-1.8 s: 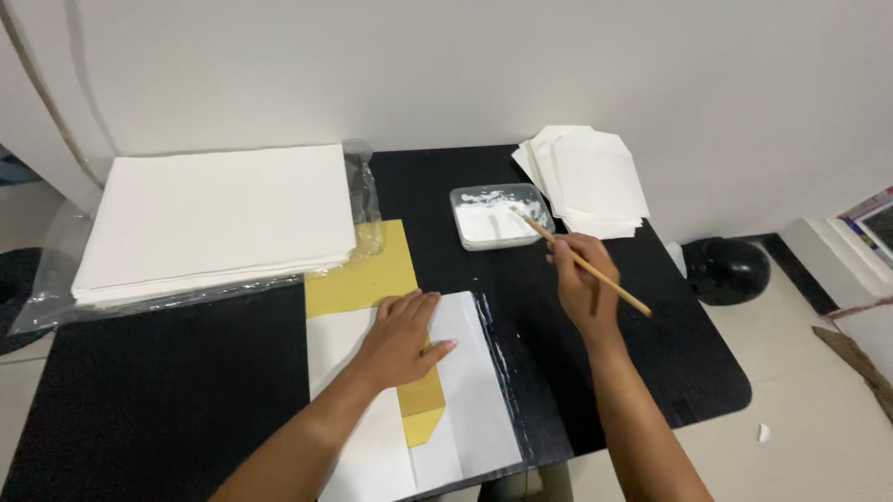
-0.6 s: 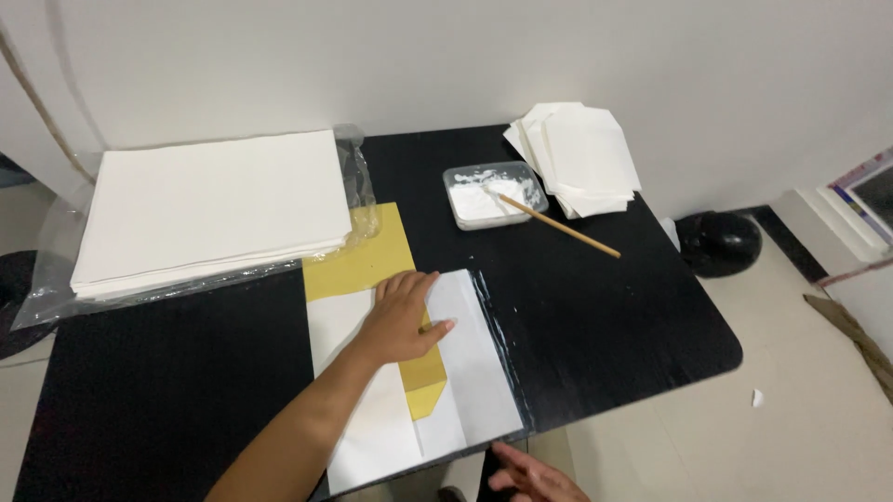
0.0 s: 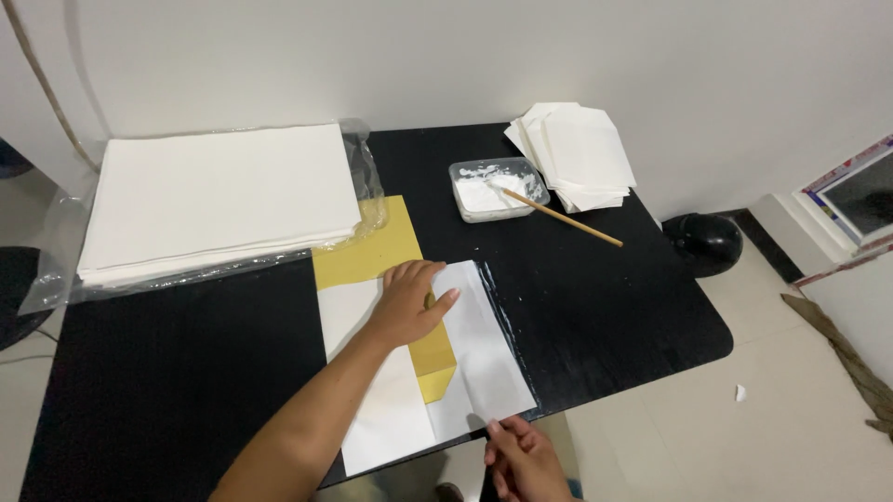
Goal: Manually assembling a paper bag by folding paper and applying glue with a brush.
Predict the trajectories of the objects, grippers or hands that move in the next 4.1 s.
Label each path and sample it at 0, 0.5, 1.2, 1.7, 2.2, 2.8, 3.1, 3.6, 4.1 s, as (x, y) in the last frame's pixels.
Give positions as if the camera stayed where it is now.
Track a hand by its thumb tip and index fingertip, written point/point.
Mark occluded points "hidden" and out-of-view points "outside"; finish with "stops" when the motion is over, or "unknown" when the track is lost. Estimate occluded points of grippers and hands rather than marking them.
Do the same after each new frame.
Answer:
white paper bag sheet: (426, 363) (412, 362) (409, 369) (417, 364) (395, 376) stops
left hand: (455, 290)/(446, 267) (446, 279)/(451, 268) (365, 380)/(340, 337) (397, 401)/(364, 311) (397, 406)/(358, 305) (397, 402)/(353, 307) (404, 410)/(357, 313) (404, 411)/(355, 313) (395, 396)/(352, 304)
right hand: (490, 421)/(491, 439) (478, 413)/(474, 419) (569, 344)/(482, 334) (535, 306)/(474, 303) (509, 298)/(447, 296) (415, 341)/(410, 308) (396, 327)/(414, 257) (394, 354)/(410, 273) (422, 477)/(433, 355)

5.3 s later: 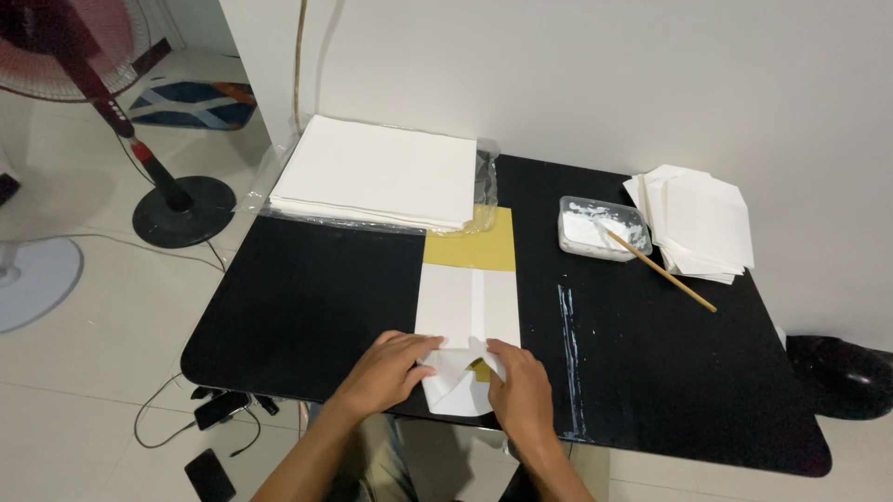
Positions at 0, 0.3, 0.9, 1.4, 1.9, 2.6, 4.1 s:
left hand: (432, 371)/(442, 341) (447, 349)/(453, 328) (446, 338)/(440, 305) (450, 341)/(466, 320) (456, 342)/(471, 321) (464, 333)/(462, 327) (456, 350)/(463, 328)
right hand: (499, 375)/(488, 345) (483, 352)/(490, 335) (492, 354)/(498, 326) (473, 339)/(494, 317) (476, 345)/(496, 320) (481, 347)/(494, 324) (481, 358)/(482, 323)

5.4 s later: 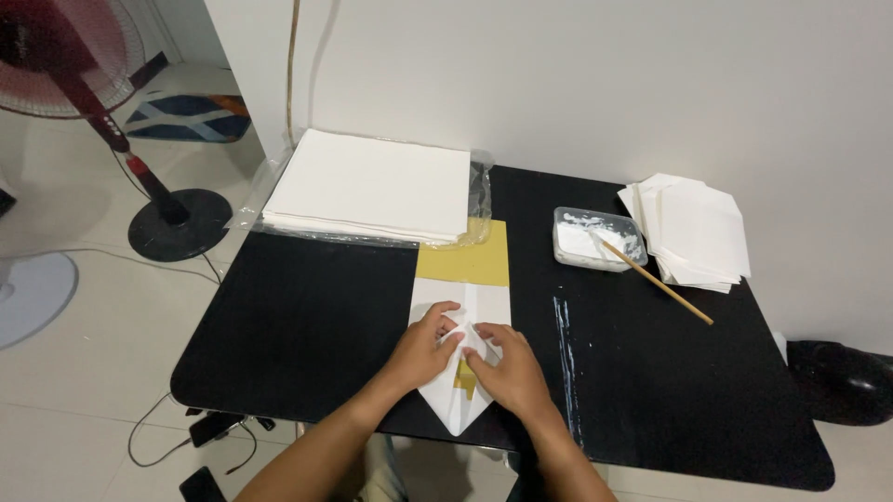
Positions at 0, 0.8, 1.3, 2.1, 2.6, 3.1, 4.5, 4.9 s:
left hand: (461, 336)/(460, 309) (463, 334)/(464, 330) (459, 332)/(451, 334) (450, 355)/(462, 333) (456, 410)/(461, 325) (458, 432)/(455, 321) (457, 387)/(439, 334) (445, 348)/(445, 341)
right hand: (468, 351)/(474, 330) (472, 334)/(478, 324) (487, 359)/(488, 340) (471, 370)/(470, 333) (461, 384)/(468, 331) (464, 444)/(469, 325) (475, 357)/(479, 336) (477, 356)/(476, 344)

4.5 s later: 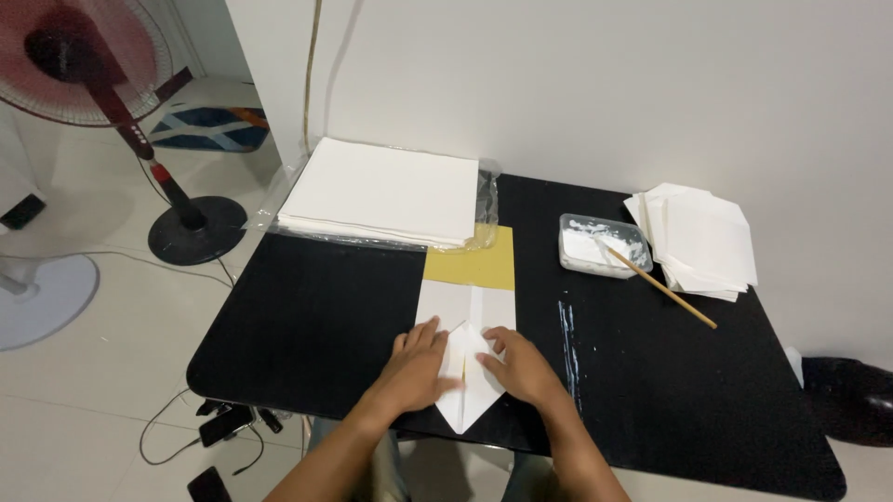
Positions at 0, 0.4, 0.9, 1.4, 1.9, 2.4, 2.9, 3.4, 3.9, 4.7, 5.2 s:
left hand: (461, 383)/(445, 332) (451, 345)/(451, 338) (450, 353)/(456, 347) (448, 357)/(444, 366) (445, 393)/(461, 372) (446, 440)/(463, 396) (458, 416)/(461, 405) (467, 393)/(466, 378) (468, 383)/(460, 335) (447, 377)/(454, 356) (450, 360)/(452, 358)
right hand: (480, 356)/(485, 335) (482, 354)/(481, 343) (479, 359)/(475, 352) (474, 374)/(468, 363) (468, 393)/(461, 378) (475, 445)/(462, 408) (480, 426)/(484, 401) (471, 399)/(486, 390) (482, 393)/(491, 370) (494, 372)/(483, 362) (620, 326)/(641, 328)

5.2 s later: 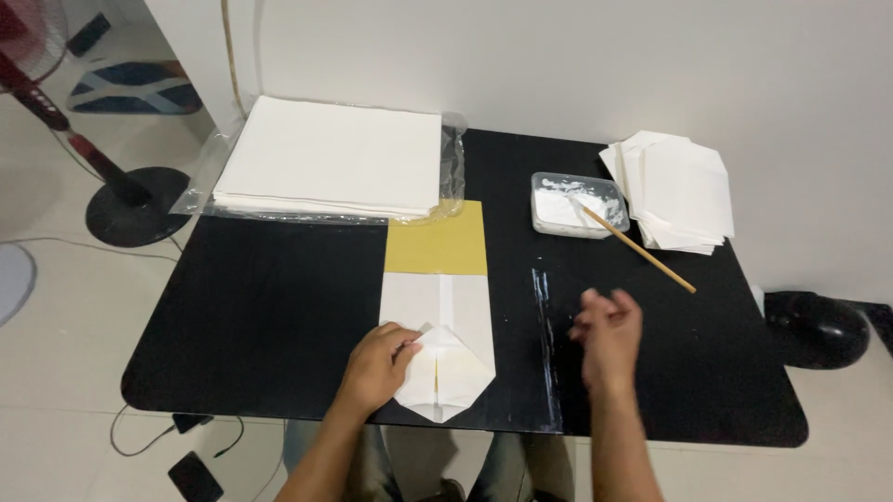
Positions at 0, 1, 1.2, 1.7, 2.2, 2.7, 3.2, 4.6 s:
wooden glue brush: (635, 245) (648, 232) (670, 256) (569, 346) (543, 357) (561, 374) (545, 378) (564, 379)
left hand: (416, 343)/(418, 339) (394, 378)/(386, 348) (409, 346)/(407, 329) unknown
right hand: (593, 294)/(615, 293) (665, 232)/(653, 230) (700, 256)/(684, 262) (612, 336)/(600, 343) (574, 355)/(558, 356) (581, 376)/(563, 375) (564, 378)/(546, 377) (535, 363)/(535, 358)

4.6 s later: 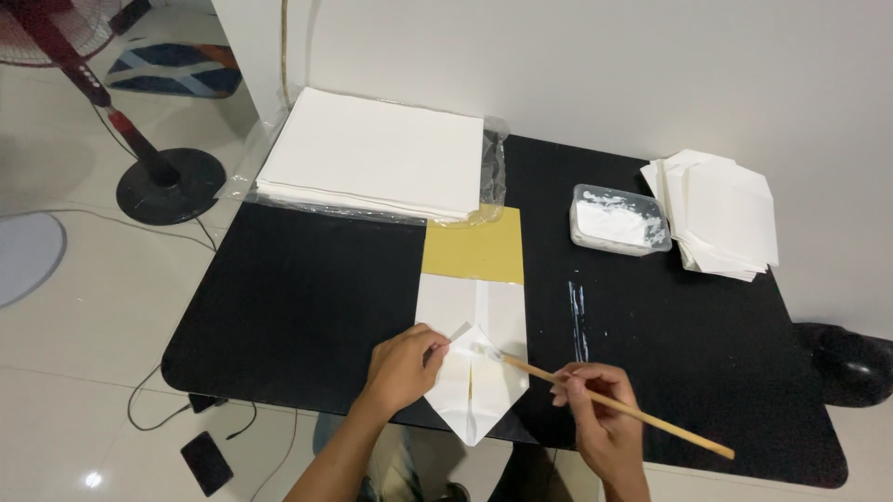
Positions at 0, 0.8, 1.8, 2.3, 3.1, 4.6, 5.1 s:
wooden glue brush: (603, 400) (568, 399) (607, 412) (586, 397) (596, 407) (597, 387) (589, 386)
left hand: (442, 347)/(445, 350) (447, 368)/(439, 315) (448, 368)/(432, 308) (448, 363)/(444, 308) (449, 361)/(444, 313) (449, 362)/(443, 314) (456, 362)/(462, 332)
right hand: (574, 382)/(574, 376) (540, 381)/(541, 384) (579, 392)/(577, 382) (555, 381)/(543, 397) (556, 384)/(549, 402) (562, 367)/(553, 370) (557, 367)/(546, 372)

